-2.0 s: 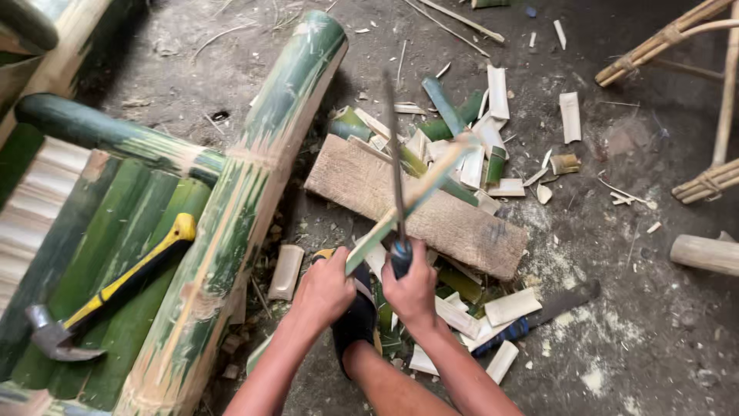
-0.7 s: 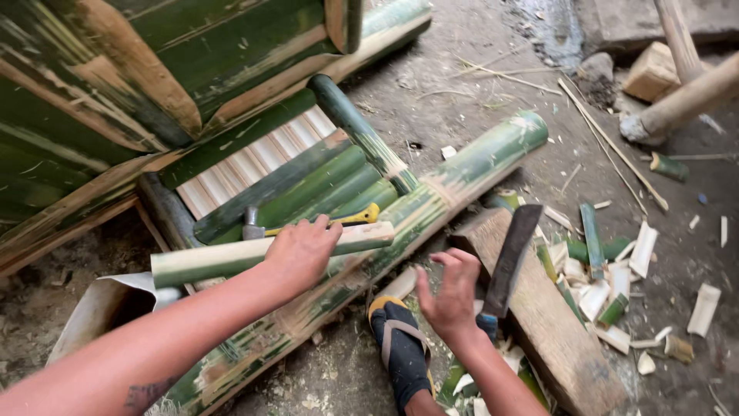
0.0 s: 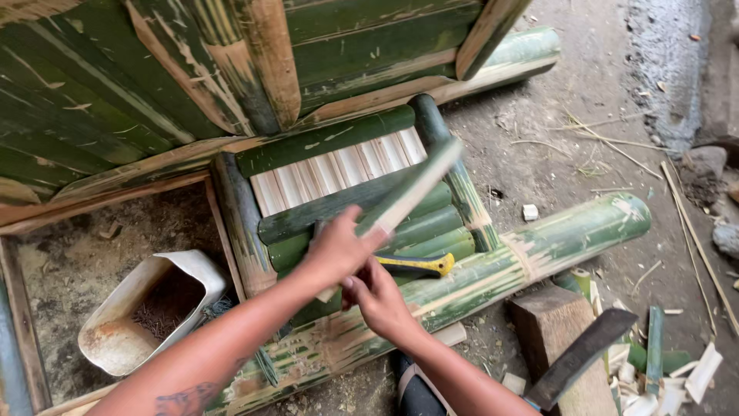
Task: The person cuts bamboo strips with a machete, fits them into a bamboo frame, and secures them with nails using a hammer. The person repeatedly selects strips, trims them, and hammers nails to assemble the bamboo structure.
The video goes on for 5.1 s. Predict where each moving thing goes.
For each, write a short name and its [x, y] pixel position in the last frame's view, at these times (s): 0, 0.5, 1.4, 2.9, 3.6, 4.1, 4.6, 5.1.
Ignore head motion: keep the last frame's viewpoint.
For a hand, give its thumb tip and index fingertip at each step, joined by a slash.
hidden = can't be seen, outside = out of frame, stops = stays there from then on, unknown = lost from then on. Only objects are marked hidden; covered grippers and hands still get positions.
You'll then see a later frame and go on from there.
yellow and black claw hammer: [398, 265] [398, 265] [398, 265] [321, 252] [461, 158] [456, 166] [455, 156] [469, 150]
green bamboo slat with a pale shaved edge: [387, 217] [339, 153] [335, 163] [320, 161] stops
left hand: [382, 231]/[353, 197] [306, 190]/[307, 165] [266, 197]/[262, 176] [207, 229]/[220, 220] [406, 118]/[404, 113] [416, 129]/[414, 128] [418, 128]/[414, 129] [414, 148]/[407, 125]
right hand: [345, 277]/[343, 269] [409, 151]/[408, 120] [409, 145]/[412, 121] [324, 283]/[325, 248] [457, 191]/[461, 185] [457, 188]/[461, 191] [453, 187]/[457, 189] [470, 185]/[472, 190]

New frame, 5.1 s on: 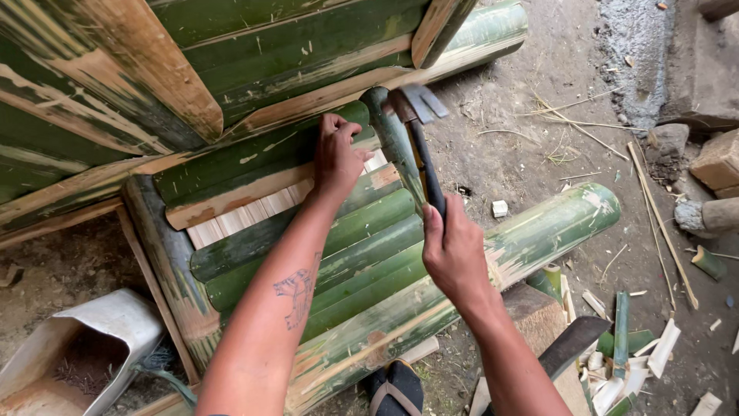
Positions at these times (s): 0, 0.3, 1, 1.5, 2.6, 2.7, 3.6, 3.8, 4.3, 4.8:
yellow and black claw hammer: [426, 171] [409, 166] [410, 168] [400, 160] [200, 287] [161, 309] [183, 267] [186, 260] [180, 261] [171, 261]
left hand: [370, 155]/[359, 130] [369, 152]/[357, 130] [368, 157]/[357, 138] [368, 158]/[357, 146] [55, 344]/[64, 344] [82, 358]/[78, 359] [116, 246]/[118, 240] [135, 228]/[129, 222] [153, 223]/[148, 220] [156, 224]/[153, 219]
right hand: [430, 211]/[433, 213] [410, 201]/[418, 202] [416, 209]/[425, 209] [410, 205]/[427, 209] [232, 307]/[252, 304] [198, 327]/[223, 320] [218, 286]/[239, 281] [219, 283]/[241, 280] [213, 285]/[231, 291] [204, 283]/[222, 280]

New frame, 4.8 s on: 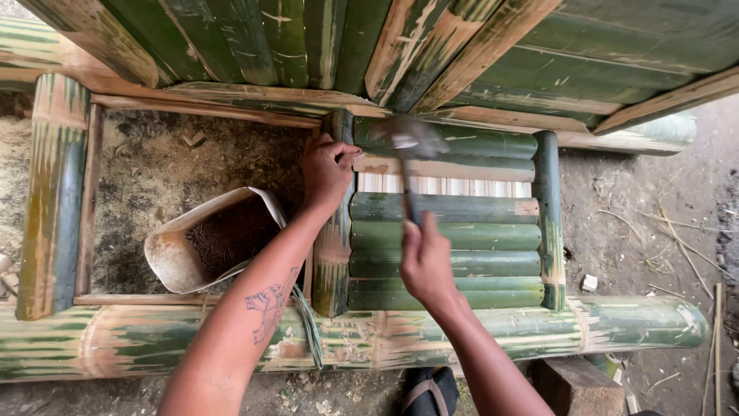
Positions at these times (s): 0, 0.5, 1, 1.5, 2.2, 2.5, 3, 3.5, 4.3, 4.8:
yellow and black claw hammer: [411, 196] [431, 187] [397, 197] [409, 177] [447, 274] stops
left hand: [351, 157]/[352, 152] [377, 157]/[310, 120] [376, 164]/[315, 123] [382, 168]/[321, 125] [272, 332]/[281, 313] outside outside outside outside outside
right hand: [411, 224]/[414, 229] [423, 228]/[420, 241] [401, 219]/[409, 221] [409, 209]/[416, 211] outside/[281, 406] outside outside outside outside outside

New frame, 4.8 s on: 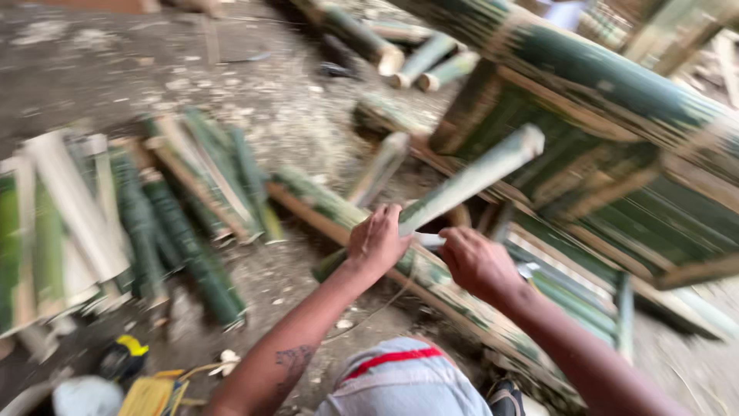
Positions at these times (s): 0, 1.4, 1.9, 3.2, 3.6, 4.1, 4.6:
green bamboo slat: [433, 205] [569, 252] [569, 253] [627, 278] [613, 382] outside outside
left hand: [411, 235]/[397, 216] [541, 235]/[550, 229] [533, 237]/[543, 232] [638, 291]/[626, 272] [616, 384]/[585, 375] outside outside
right hand: [441, 256]/[443, 241] [635, 282]/[631, 287] [623, 279]/[622, 285] [679, 330]/[680, 331] outside outside outside

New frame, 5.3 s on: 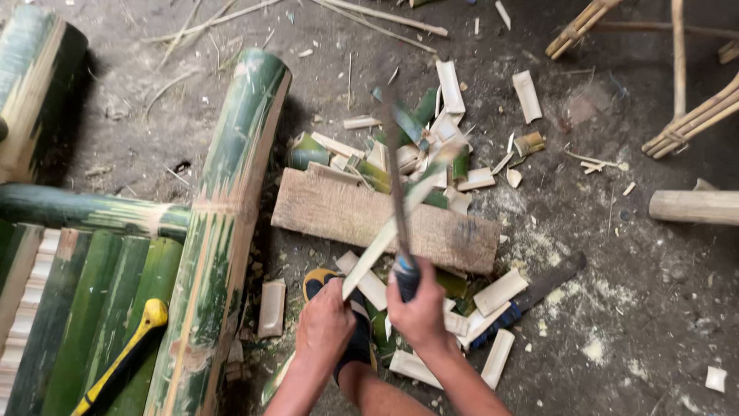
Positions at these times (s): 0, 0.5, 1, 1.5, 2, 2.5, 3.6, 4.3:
machete with a blue-banded black handle: [397, 202] [396, 220] [391, 229] [380, 222] [368, 193] [360, 181] [378, 204] [359, 165]
green bamboo slat: [356, 275] [351, 275] [348, 280] [341, 282] [337, 284] [270, 325] [295, 182] [361, 223]
left hand: [340, 297]/[339, 294] [338, 295]/[335, 288] [336, 295]/[333, 285] [336, 290]/[331, 282] [352, 286]/[349, 293] [297, 296]/[286, 297] [327, 198]/[303, 178] [371, 241]/[366, 223]
right hand: [394, 278]/[406, 262] [395, 271]/[405, 261] [397, 270]/[405, 257] [384, 269]/[395, 254] [381, 267]/[391, 254] [363, 257]/[370, 228] [387, 251]/[390, 236] [433, 335]/[442, 274]

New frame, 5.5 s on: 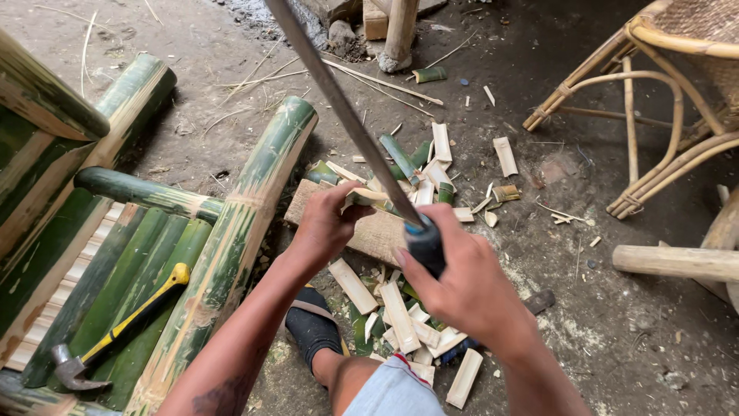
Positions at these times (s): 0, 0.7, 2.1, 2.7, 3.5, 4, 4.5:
machete with a blue-banded black handle: [352, 121] [332, 129] [370, 219] [388, 226] [370, 269] [379, 272] [379, 236]
green bamboo slat: [365, 200] [360, 177] [324, 210] [327, 190] [308, 234] [323, 239] [316, 235]
left hand: [366, 211]/[365, 199] [377, 206]/[340, 145] [303, 209]/[294, 209] [337, 185]/[336, 178] [245, 219]/[261, 236] [251, 228]/[290, 261] [254, 218]/[279, 251]
right hand: [396, 251]/[412, 217] [371, 232]/[384, 210] [380, 274]/[384, 260] [387, 286]/[397, 274] [370, 300]/[378, 282] [374, 301]/[385, 281] [390, 292]/[399, 277]

